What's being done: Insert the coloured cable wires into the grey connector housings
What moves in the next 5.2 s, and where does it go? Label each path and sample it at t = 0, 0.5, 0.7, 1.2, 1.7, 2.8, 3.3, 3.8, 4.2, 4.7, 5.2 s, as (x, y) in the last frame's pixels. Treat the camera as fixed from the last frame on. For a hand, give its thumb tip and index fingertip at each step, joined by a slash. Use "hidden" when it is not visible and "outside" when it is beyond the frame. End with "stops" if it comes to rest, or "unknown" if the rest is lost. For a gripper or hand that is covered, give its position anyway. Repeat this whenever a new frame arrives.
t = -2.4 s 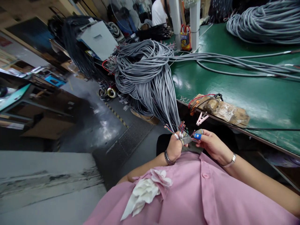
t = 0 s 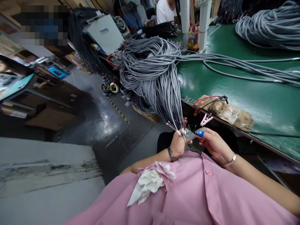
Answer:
bunch of grey cables with coloured wire ends: (182, 131) (184, 126) (187, 123) (191, 123) (190, 124) (188, 128) (186, 130) (186, 127) (185, 129) (185, 126) (186, 125)
left hand: (194, 134)/(191, 138) (193, 132)/(189, 137) (197, 131)/(193, 132) (202, 131)/(198, 134) (200, 131)/(196, 134) (200, 130)/(197, 136) (198, 132)/(195, 138) (198, 129)/(195, 134) (198, 131)/(194, 136) (198, 127)/(195, 133) (198, 127)/(195, 132)
right hand: (197, 133)/(200, 134) (216, 120)/(208, 125) (214, 116)/(204, 120) (213, 115)/(205, 119) (216, 115)/(206, 120) (213, 115)/(205, 120) (212, 117)/(205, 120) (212, 115)/(203, 118) (217, 115)/(206, 119) (212, 118)/(207, 122) (212, 115)/(206, 118)

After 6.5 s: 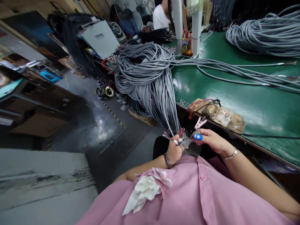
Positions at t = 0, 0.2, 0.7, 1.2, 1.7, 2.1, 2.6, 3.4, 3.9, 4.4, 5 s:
bunch of grey cables with coloured wire ends: (180, 139) (183, 142) (181, 136) (180, 137) (178, 136) (175, 135) (175, 135) (174, 135) (176, 136) (176, 135) (181, 129)
left hand: (191, 141)/(187, 143) (195, 147)/(191, 149) (193, 140)/(193, 148) unknown
right hand: (195, 137)/(194, 139) (192, 139)/(193, 141) (198, 141)/(196, 139) (192, 137)/(194, 139) (190, 135)/(192, 138) (194, 133)/(194, 137) (193, 136)/(195, 139) (191, 138)/(193, 141) (192, 135)/(193, 137) (192, 136)/(193, 137) (207, 118)/(198, 124)

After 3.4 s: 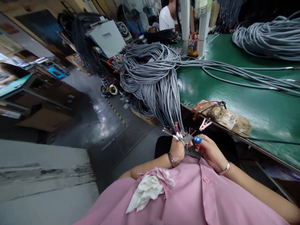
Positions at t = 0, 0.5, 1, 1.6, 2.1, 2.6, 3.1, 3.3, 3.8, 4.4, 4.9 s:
bunch of grey cables with coloured wire ends: (179, 135) (180, 136) (180, 135) (186, 129) (186, 130) (184, 133) (185, 135) (186, 136) (186, 137) (182, 132) (186, 130)
left hand: (190, 136)/(190, 142) (192, 138)/(191, 144) (191, 137)/(192, 144) (199, 135)/(196, 138) (199, 136)/(195, 139) (197, 138)/(194, 143) (197, 137)/(194, 142) (197, 139)/(194, 143) (198, 140)/(194, 145) (195, 134)/(193, 142) (199, 133)/(197, 139)
right hand: (196, 139)/(198, 143) (196, 136)/(198, 139) (197, 137)/(198, 138) (213, 120)/(203, 126) (212, 120)/(205, 124) (216, 120)/(204, 125) (201, 134)/(199, 130) (198, 136)/(199, 130) (200, 134)/(202, 130) (213, 121)/(204, 125) (211, 120)/(205, 122)

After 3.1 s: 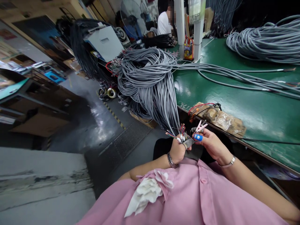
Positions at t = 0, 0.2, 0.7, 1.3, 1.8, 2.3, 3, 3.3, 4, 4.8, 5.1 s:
left hand: (193, 139)/(190, 144) (193, 141)/(190, 146) (194, 142)/(190, 147) (190, 136)/(189, 144) (194, 135)/(193, 141) (191, 137)/(190, 145) (194, 134)/(192, 142) (192, 136)/(190, 144) (193, 132)/(191, 140) (189, 137)/(188, 143) (191, 141)/(190, 147)
right hand: (196, 136)/(195, 132) (194, 138)/(195, 132) (196, 136)/(197, 132) (208, 123)/(200, 127) (206, 122)/(200, 124) (208, 123)/(200, 126) (207, 123)/(201, 124) (211, 122)/(200, 126) (208, 123)/(200, 126) (207, 129)/(197, 131) (194, 138)/(192, 138)

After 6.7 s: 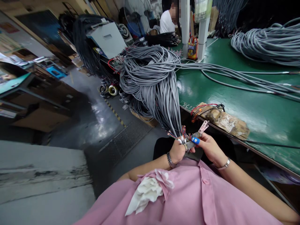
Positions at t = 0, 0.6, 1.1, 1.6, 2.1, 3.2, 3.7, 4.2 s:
left hand: (194, 141)/(195, 149) (194, 140)/(194, 148) (195, 142)/(193, 151) (198, 146)/(195, 154) (195, 143)/(192, 152) (196, 146)/(192, 151) (194, 145)/(191, 149) (193, 142)/(191, 150)
right hand: (194, 139)/(194, 141) (199, 136)/(202, 139) (200, 138)/(198, 139) (196, 139)/(198, 141) (201, 140)/(199, 141) (195, 142)/(196, 137) (194, 141)/(195, 136) (197, 138)/(199, 135)

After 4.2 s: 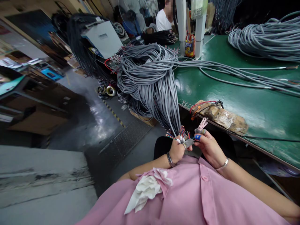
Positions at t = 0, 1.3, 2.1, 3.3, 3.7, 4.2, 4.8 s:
bunch of grey cables with coloured wire ends: (180, 138) (179, 136) (184, 130) (182, 130) (182, 133) (186, 140) (183, 133)
left hand: (192, 139)/(190, 148) (191, 138)/(191, 144) (198, 133)/(197, 140) (195, 132)/(196, 140) (195, 136)/(195, 144) (200, 145)/(197, 153) (196, 136)/(197, 143)
right hand: (196, 135)/(198, 132) (210, 127)/(202, 132) (210, 120)/(201, 123) (209, 120)/(202, 121) (210, 125)/(200, 132) (199, 139)/(199, 141) (209, 124)/(200, 129)

